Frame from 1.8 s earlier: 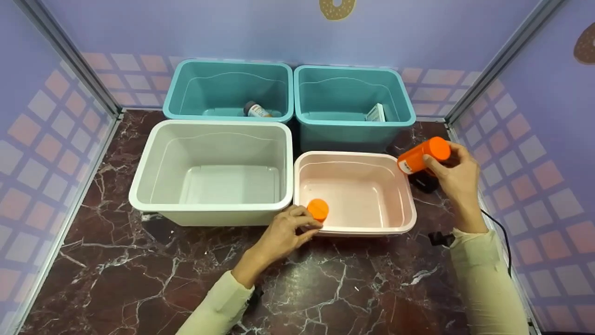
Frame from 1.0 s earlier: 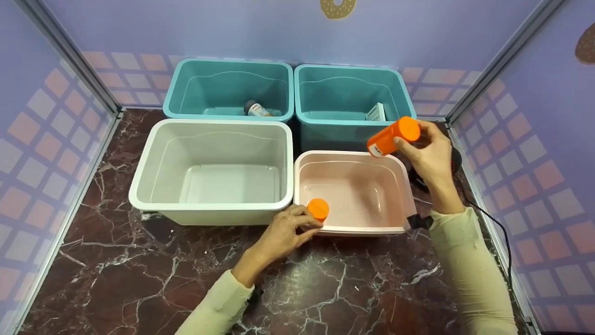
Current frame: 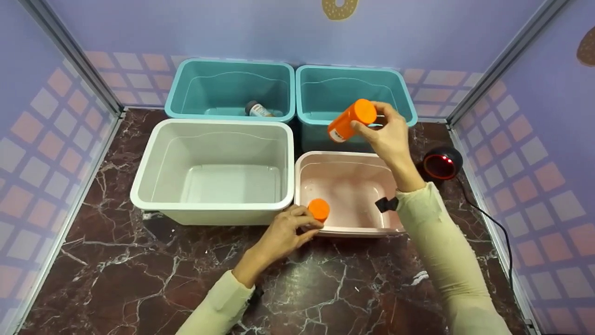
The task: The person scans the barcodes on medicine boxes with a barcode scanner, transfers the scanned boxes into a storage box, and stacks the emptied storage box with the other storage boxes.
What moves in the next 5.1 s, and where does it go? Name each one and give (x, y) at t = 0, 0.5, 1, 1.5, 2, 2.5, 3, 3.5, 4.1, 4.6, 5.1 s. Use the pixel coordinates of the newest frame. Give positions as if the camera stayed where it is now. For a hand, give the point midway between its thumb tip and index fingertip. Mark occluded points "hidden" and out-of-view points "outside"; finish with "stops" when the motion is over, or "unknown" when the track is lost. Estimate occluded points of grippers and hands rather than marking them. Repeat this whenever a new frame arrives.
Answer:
orange medicine bottle: (351, 121) (332, 111) (314, 104) (300, 98) (291, 97) (285, 99) (282, 101) (277, 112) stops
right hand: (355, 111) (336, 102) (317, 96) (303, 91) (294, 89) (286, 92) (281, 96) (280, 97) (284, 103) (296, 109) (305, 120)

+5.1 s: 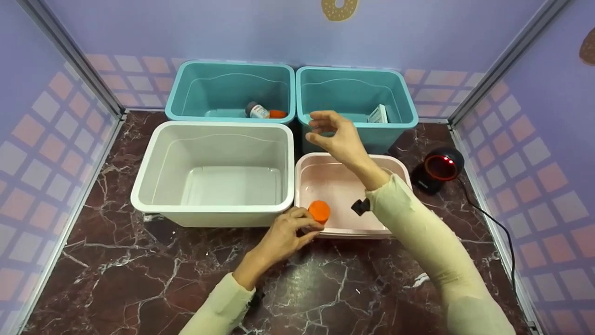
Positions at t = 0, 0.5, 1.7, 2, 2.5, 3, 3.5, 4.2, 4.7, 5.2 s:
orange medicine bottle: (319, 213) (319, 213) (319, 213) (319, 213) (319, 212) (319, 212) (326, 204) (348, 186) (373, 175) (399, 167)
right hand: (305, 122) (314, 135) (321, 189) (320, 199) (316, 208) (316, 208) (326, 197) (350, 177) (375, 166) (403, 156)

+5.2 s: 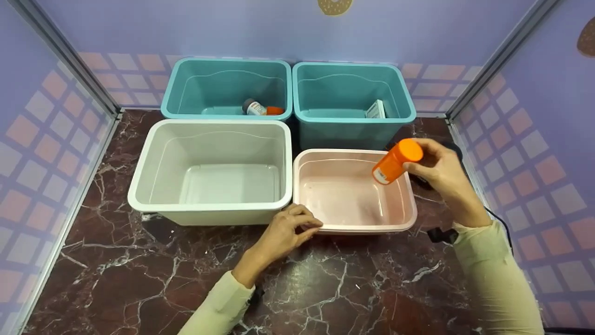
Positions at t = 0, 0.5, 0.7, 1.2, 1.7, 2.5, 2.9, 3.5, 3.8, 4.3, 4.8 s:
orange medicine bottle: (397, 162) (426, 156) (433, 156) (438, 158) (440, 161) (442, 165) (442, 163) (439, 152) (432, 147) (415, 136) (394, 128)
right hand: (401, 151) (429, 144) (437, 142) (443, 146) (444, 151) (447, 155) (449, 153) (446, 141) (437, 136) (420, 125) (400, 116)

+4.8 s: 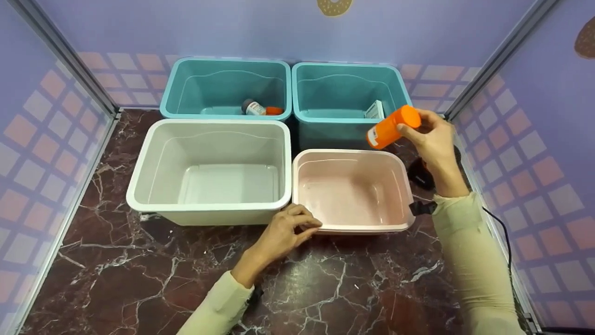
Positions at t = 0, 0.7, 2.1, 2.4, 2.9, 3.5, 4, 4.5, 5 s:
orange medicine bottle: (393, 128) (365, 119) (304, 97) (297, 96) (291, 94) (281, 98) (278, 101) (274, 110) (274, 110)
right hand: (399, 116) (370, 108) (308, 87) (300, 86) (294, 83) (283, 91) (278, 96) (279, 96) (290, 100)

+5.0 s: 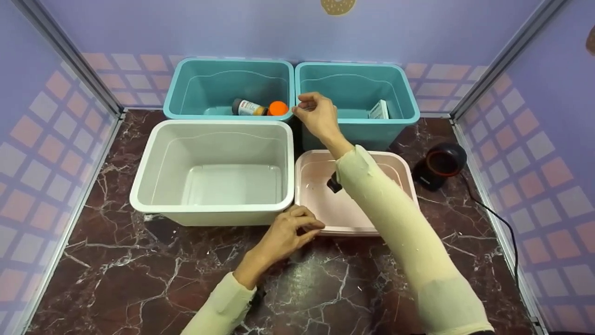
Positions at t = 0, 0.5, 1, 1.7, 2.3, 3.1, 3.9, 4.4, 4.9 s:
pink plastic storage box: (356, 192) (356, 192) (356, 192) (356, 192) (356, 192) (356, 192) (356, 192) (359, 193) (368, 190)
right hand: (293, 100) (311, 105) (326, 112) (347, 125) (369, 137) (402, 152) (404, 163) (405, 165) (416, 159)

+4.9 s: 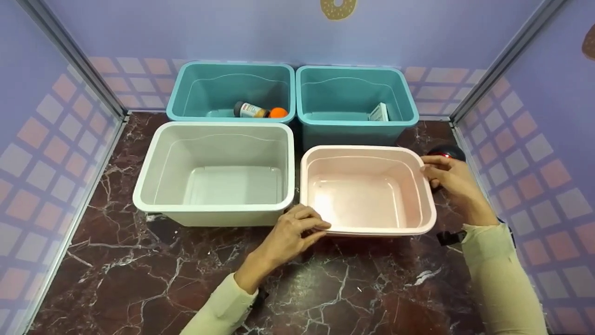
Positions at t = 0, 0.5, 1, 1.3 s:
pink plastic storage box: (367, 191) (378, 178) (375, 160) hidden
left hand: (324, 227) (327, 218) (320, 200) unknown
right hand: (415, 161) (435, 144) (440, 126) unknown

